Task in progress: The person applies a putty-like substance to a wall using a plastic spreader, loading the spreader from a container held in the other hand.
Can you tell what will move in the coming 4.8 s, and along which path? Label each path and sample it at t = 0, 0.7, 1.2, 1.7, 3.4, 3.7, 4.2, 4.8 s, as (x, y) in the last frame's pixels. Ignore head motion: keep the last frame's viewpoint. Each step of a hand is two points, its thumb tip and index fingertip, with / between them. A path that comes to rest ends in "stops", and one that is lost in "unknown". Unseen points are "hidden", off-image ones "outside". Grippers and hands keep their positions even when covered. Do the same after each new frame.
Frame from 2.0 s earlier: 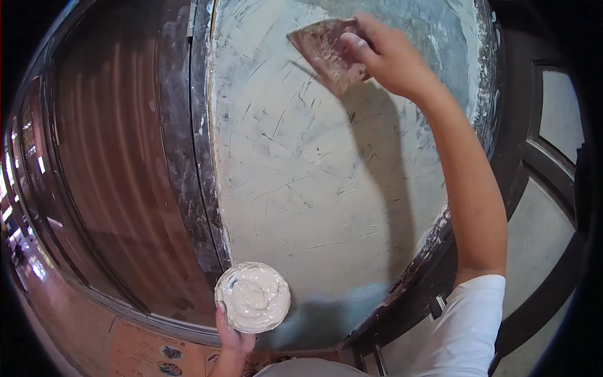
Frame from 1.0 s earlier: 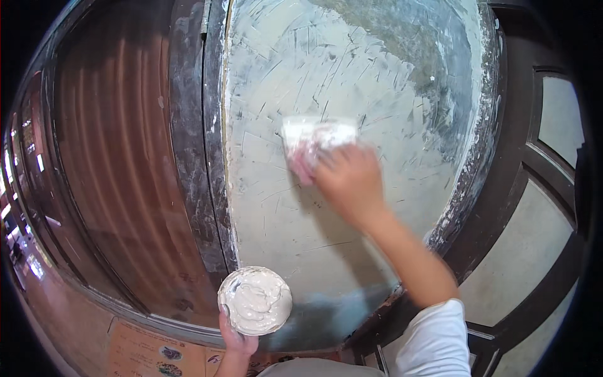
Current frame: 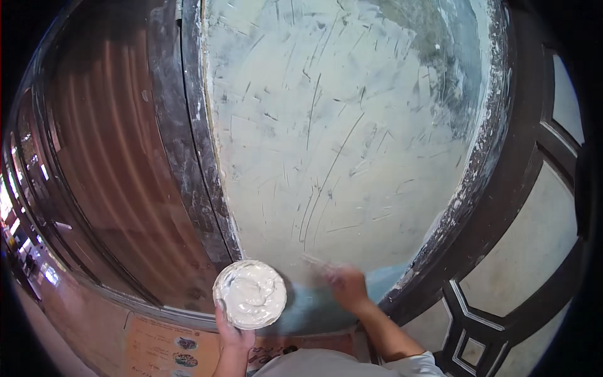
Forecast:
round container of white putty: (250, 295) (309, 286) (310, 285) hidden (302, 292) (305, 294) (318, 293) (325, 291)
pink plastic putty spreader: (322, 269) (367, 267) (380, 275) (376, 272) (387, 231) (398, 230) (384, 239) (384, 242)
left hand: (217, 300)/(233, 282) (270, 286)/(292, 271) (275, 293)/(291, 275) unknown
right hand: (328, 280)/(324, 272) (375, 274)/(375, 267) (390, 266)/(388, 259) (385, 259)/(382, 255) (391, 241)/(390, 237) (406, 236)/(405, 233) (403, 236)/(400, 236) (396, 243)/(396, 239)

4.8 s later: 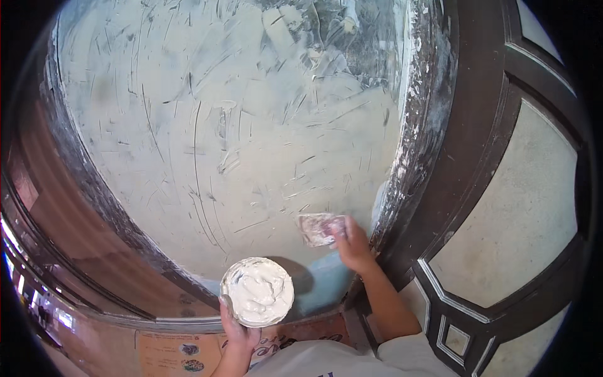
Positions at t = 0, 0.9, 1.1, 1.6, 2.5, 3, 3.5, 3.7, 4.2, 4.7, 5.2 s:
round container of white putty: (257, 292) (254, 295) (253, 296) (254, 297) (263, 296) (271, 299) (262, 299) (258, 300) (220, 311) (194, 316) (181, 318)
pink plastic putty spreader: (320, 229) (326, 213) (325, 216) (345, 208) (337, 216) (365, 206) (322, 270) (303, 277) (258, 290) (260, 279) (272, 246)
left hand: (219, 297)/(239, 280) (216, 298)/(237, 282) (215, 300)/(236, 283) (217, 301)/(238, 283) (225, 299)/(246, 283) (235, 303)/(254, 286) unknown
right hand: (334, 228)/(336, 222) (345, 213)/(342, 207) (354, 212)/(351, 206) (359, 214)/(355, 208) (357, 215)/(354, 208) (377, 214)/(375, 204) (325, 257)/(327, 249) (302, 266)/(308, 253) (255, 282)/(267, 267) (267, 273)/(273, 264) (276, 247)/(283, 242)

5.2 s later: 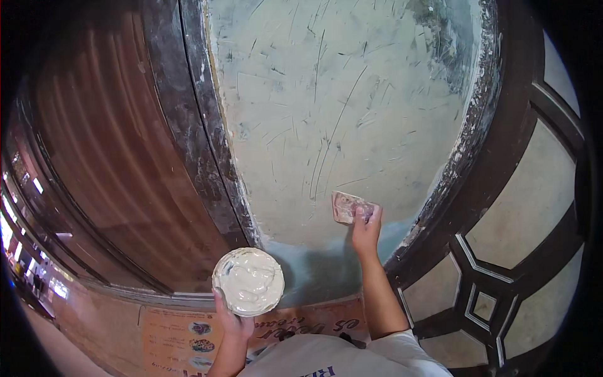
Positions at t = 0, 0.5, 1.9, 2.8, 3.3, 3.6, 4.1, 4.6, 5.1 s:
round container of white putty: (248, 282) hidden hidden (269, 270) (290, 259) (289, 279) (273, 293) (267, 286) (278, 281)
pink plastic putty spreader: (351, 208) (339, 214) (347, 201) (347, 222) (333, 240) (319, 236) (312, 226) (306, 248) (327, 231)
right hand: (357, 209)/(360, 206) (348, 212)/(352, 211) (356, 201)/(360, 197) (352, 207)/(344, 202) (337, 224)/(331, 224) (328, 224)/(323, 224) (329, 207)/(326, 205) (312, 234)/(310, 230) (333, 218)/(335, 209)

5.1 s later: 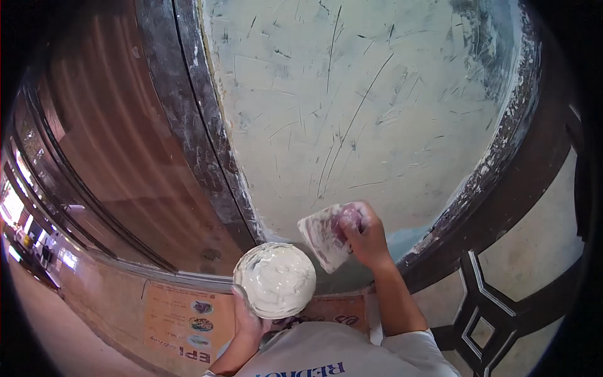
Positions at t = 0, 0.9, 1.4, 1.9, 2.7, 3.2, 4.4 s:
round container of white putty: (274, 280) (278, 270) hidden hidden (276, 263) (278, 267) (257, 275)
pink plastic putty spreader: (331, 235) (320, 248) (342, 233) (355, 191) (324, 213) (356, 201) (371, 198)
right hand: (339, 221)/(343, 211) (321, 241)/(330, 224) (347, 235)/(355, 227) (367, 193)/(371, 187) (336, 219)/(340, 208) (365, 205)/(368, 201) (377, 203)/(381, 199)

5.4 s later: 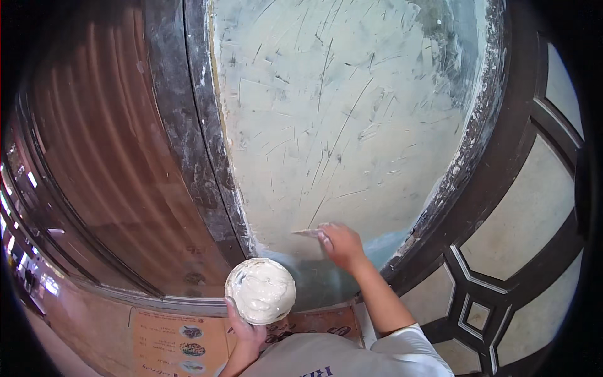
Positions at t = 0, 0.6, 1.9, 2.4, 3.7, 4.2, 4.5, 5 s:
round container of white putty: hidden (272, 287) (300, 252) hidden (273, 267) (260, 276) (255, 278) (246, 281)
pink plastic putty spreader: (309, 233) (395, 158) (380, 227) (364, 239) (332, 240) (308, 224) (300, 218) (316, 66)
right hand: (324, 236)/(320, 228) (406, 178)/(405, 162) (395, 227)/(395, 217) (372, 227)/(366, 218) (345, 227)/(341, 219) (330, 232)/(327, 211) (321, 247)/(322, 215) (352, 91)/(361, 84)

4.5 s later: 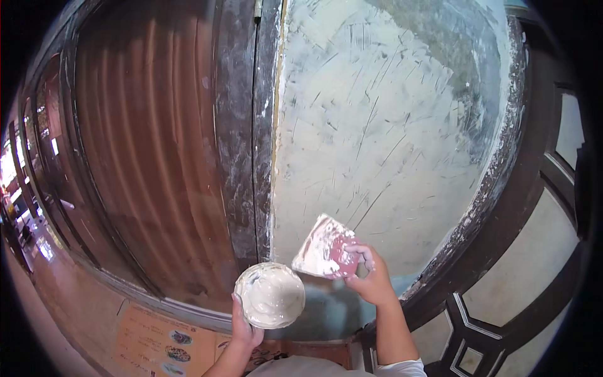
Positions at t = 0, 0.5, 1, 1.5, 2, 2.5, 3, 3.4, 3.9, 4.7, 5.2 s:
round container of white putty: (270, 296) (261, 297) (248, 298) (242, 296) (241, 298) (242, 303) (245, 316) (253, 345) (245, 343) (254, 314) (249, 313)
pink plastic putty spreader: (326, 249) (371, 123) (318, 22) (328, 6) (315, 194) (312, 131) (312, 183) (298, 191) (285, 296) (310, 286) (306, 287)
right hand: (341, 278)/(347, 249) (396, 150)/(405, 146) (342, 44)/(331, 29) (350, 28)/(332, 11) (313, 209)/(307, 188) (308, 160)/(299, 139) (313, 213)/(302, 188) (297, 217)/(281, 197) (292, 305)/(286, 294) (318, 294)/(316, 282) (315, 296)/(313, 287)

